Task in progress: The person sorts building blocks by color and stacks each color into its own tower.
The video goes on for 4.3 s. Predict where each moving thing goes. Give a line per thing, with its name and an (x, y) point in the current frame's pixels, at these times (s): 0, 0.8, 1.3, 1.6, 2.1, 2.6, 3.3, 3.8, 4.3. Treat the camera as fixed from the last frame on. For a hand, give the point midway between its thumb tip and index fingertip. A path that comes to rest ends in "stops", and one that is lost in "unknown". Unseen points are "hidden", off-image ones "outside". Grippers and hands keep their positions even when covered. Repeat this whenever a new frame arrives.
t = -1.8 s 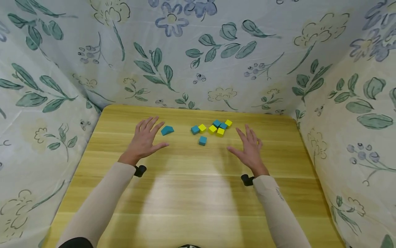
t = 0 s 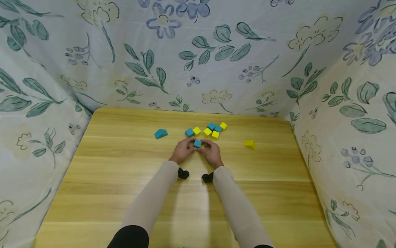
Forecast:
blue cube block: (197, 143) (196, 145) (188, 148) (179, 150) (171, 153) stops
left hand: (199, 144) (198, 146) (191, 148) (181, 151) (174, 154) stops
right hand: (202, 145) (200, 146) (192, 149) (183, 151) (175, 154) (174, 154) (174, 155) (183, 150) (192, 134)

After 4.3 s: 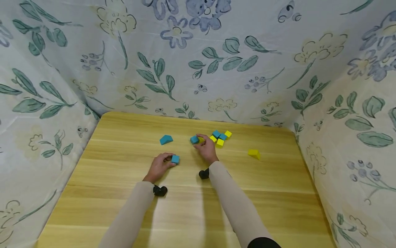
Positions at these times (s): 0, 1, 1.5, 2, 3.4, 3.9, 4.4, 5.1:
blue cube block: (194, 140) (193, 141) (193, 142) (190, 146) (184, 160) stops
right hand: (198, 140) (197, 141) (196, 143) (193, 147) (187, 161) (186, 161) (186, 161) (194, 160)

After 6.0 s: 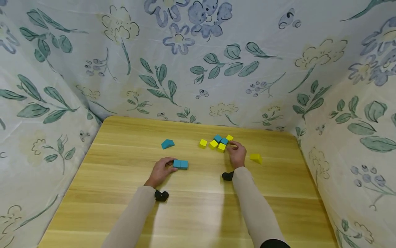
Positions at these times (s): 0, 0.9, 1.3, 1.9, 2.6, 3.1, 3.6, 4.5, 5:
blue cube block: (224, 141) (224, 141) (224, 141) (225, 142) (228, 145) (216, 153) (200, 157) (181, 159) (178, 161)
right hand: (231, 144) (229, 143) (228, 143) (229, 143) (231, 147) (220, 155) (204, 158) (184, 160) (182, 161)

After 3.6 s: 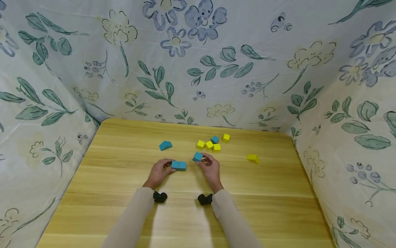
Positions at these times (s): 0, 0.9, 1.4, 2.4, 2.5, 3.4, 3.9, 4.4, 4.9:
blue cube block: (197, 157) (179, 160) (176, 161) stops
right hand: (202, 158) (182, 160) (180, 162) (178, 163) (179, 163) (222, 142) (220, 139) stops

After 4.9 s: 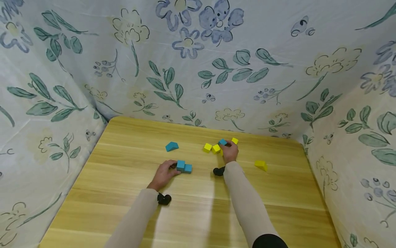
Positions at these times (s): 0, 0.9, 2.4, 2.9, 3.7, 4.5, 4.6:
blue cube block: (223, 143) (224, 141) (208, 156) (197, 162) (189, 166) stops
right hand: (225, 143) (227, 142) (211, 156) (199, 162) (192, 165) (195, 166) (197, 167)

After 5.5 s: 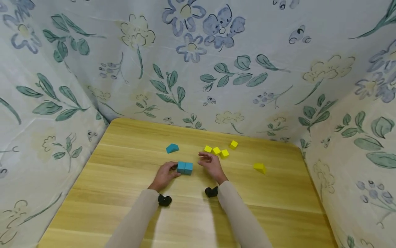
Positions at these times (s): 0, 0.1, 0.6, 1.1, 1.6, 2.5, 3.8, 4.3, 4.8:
blue triangular block: (172, 148) (172, 148) (172, 148) (171, 148) (171, 148) (175, 144) (191, 157) (187, 163) (186, 164)
right hand: (201, 158) (199, 154) (185, 146) (177, 147) (177, 147) (180, 144) (195, 157) (192, 162) (190, 164)

